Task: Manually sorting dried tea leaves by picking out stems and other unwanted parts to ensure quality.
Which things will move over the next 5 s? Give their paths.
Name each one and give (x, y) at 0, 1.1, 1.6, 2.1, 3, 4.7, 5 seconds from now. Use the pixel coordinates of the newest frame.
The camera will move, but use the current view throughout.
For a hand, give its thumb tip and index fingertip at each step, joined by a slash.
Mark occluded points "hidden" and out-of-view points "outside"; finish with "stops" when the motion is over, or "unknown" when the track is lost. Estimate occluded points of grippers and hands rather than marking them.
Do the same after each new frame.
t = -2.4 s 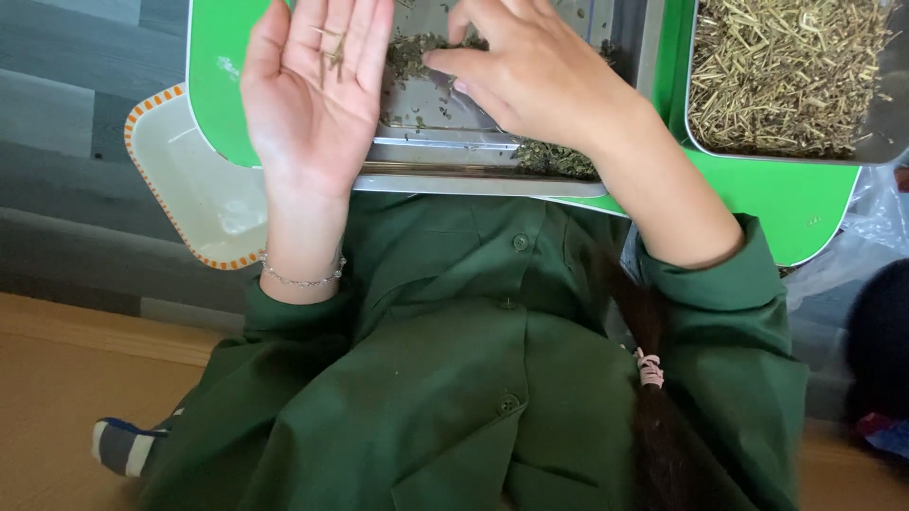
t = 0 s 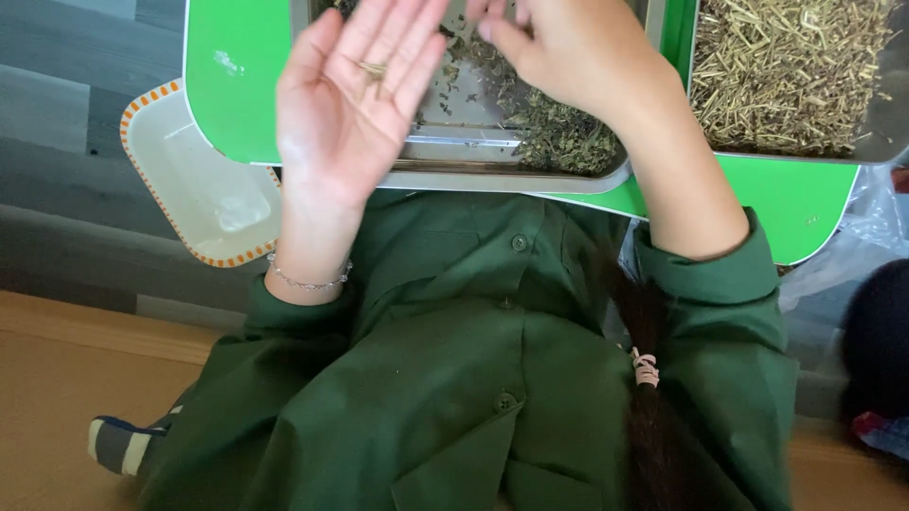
small bunch of dried tea stems: (374, 71) (358, 70) (410, 87) (390, 82) (335, 69) (344, 63) (349, 64)
left hand: (334, 16)/outside (318, 19)/outside (377, 34)/(445, 7) (354, 32)/outside (290, 23)/outside (299, 13)/outside (305, 13)/outside
right hand: (488, 22)/(484, 18) (500, 38)/(495, 34) (461, 57)/(456, 41) (492, 38)/(491, 40) (485, 36)/(467, 35) (489, 78)/(479, 56) (544, 30)/(515, 43)

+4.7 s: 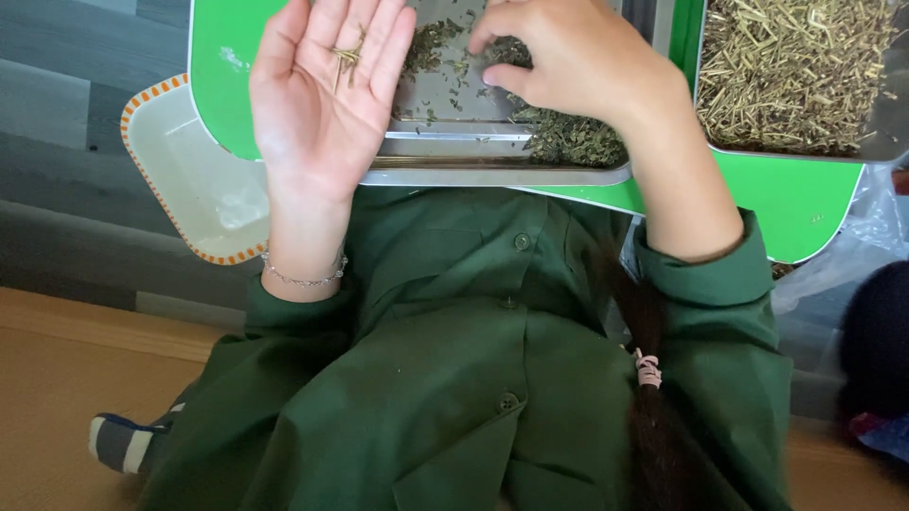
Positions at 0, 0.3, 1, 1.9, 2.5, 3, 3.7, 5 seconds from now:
small bunch of dried tea stems: (347, 58) (351, 60) (353, 60) (354, 60) (432, 77) (374, 77) (413, 100) (338, 58)
left hand: (301, 8)/outside (307, 8)/outside (308, 10)/outside (309, 9)/outside (403, 25)/outside (331, 18)/outside (379, 48)/(444, 25) (294, 0)/outside
right hand: (491, 75)/(481, 53) (547, 28)/(517, 40) (537, 51)/(527, 48) (526, 51)/(530, 61) (471, 42)/(442, 50) (610, 276)/(613, 290) (625, 270)/(624, 265) (491, 50)/(477, 41)

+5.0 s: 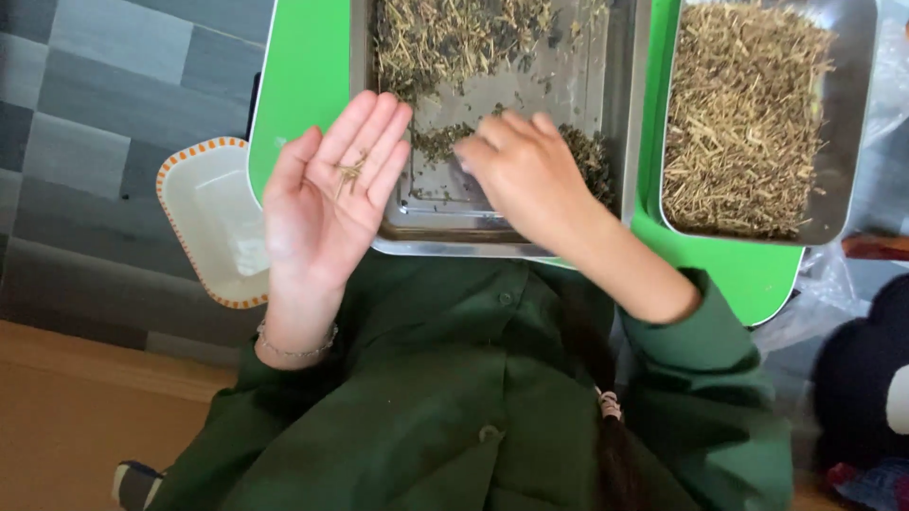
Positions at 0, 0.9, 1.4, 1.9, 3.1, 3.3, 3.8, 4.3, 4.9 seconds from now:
right hand: (475, 161)/(463, 153) (468, 145)/(463, 140) (460, 150)/(464, 145) (452, 157)/(452, 154) (499, 149)/(487, 151) (496, 151)/(492, 148) (477, 159)/(473, 160) (469, 138)/(475, 143) (478, 129)/(476, 131)

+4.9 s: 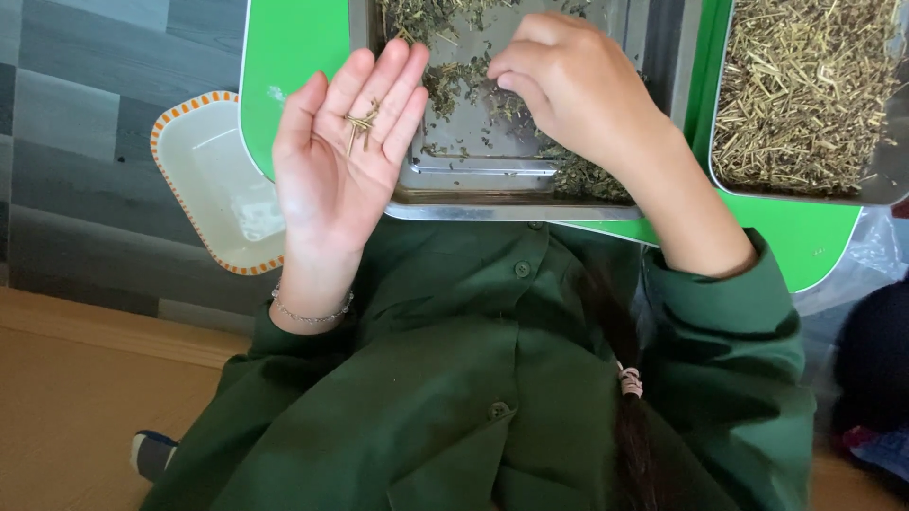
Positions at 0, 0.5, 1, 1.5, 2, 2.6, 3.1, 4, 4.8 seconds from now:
small bunch of dried tea stems: (361, 125) (363, 124) (443, 140) (439, 135) (396, 122) (398, 123) (400, 121) (399, 118) (389, 114)
left hand: (321, 80)/(373, 55) (322, 79)/(374, 55) (421, 93)/(474, 81) (418, 89)/(479, 70) (360, 77)/(424, 38) (363, 78)/(425, 44) (363, 78)/(425, 43) (360, 72)/(418, 34) (346, 70)/(406, 29)
right hand: (501, 76)/(498, 78) (509, 84)/(506, 83) (458, 103)/(441, 109) (477, 92)/(463, 100) (514, 69)/(502, 65) (512, 65)/(505, 66) (516, 69)/(521, 71) (501, 79)/(489, 84) (507, 83)/(485, 60)

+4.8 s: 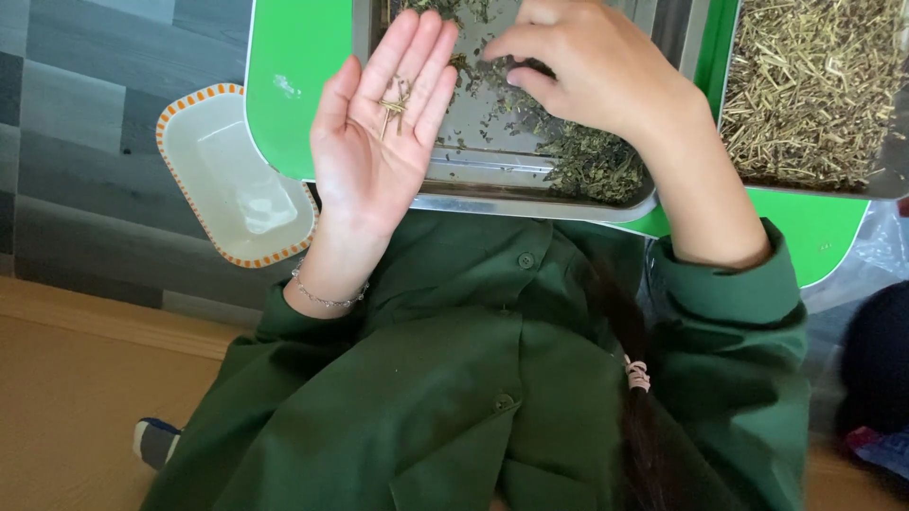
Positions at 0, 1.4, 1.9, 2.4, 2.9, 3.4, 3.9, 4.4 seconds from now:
left hand: (352, 61)/(412, 21) (354, 63)/(416, 25) (355, 63)/(415, 28) (373, 60)/(438, 32) (341, 53)/(403, 10) stops
right hand: (513, 77)/(491, 54) (558, 35)/(537, 38) (554, 41)/(554, 52) (567, 38)/(560, 36) (483, 15)/(483, 4) (458, 66)/(453, 52) (469, 70)/(479, 67) (483, 52)/(473, 48)

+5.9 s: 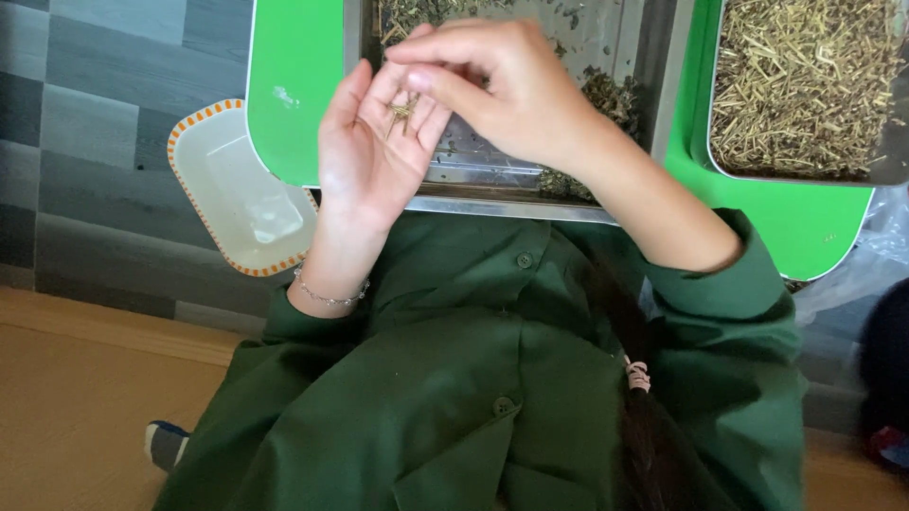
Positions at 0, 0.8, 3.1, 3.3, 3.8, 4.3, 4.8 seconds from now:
small bunch of dried tea stems: (402, 112) (384, 103) (407, 109) (425, 113) (407, 101) (387, 91) (385, 92)
left hand: (365, 65)/(420, 37) (339, 61)/(388, 17) (376, 63)/(432, 31) (400, 73)/(449, 51) (374, 54)/(425, 17) (347, 50)/(389, 7) (345, 51)/(386, 10)
right hand: (412, 75)/(390, 53) (462, 87)/(467, 89) (459, 42)/(443, 49) (452, 61)/(434, 52) (480, 29)/(486, 41) (469, 111)/(451, 79) (451, 110)/(447, 113)

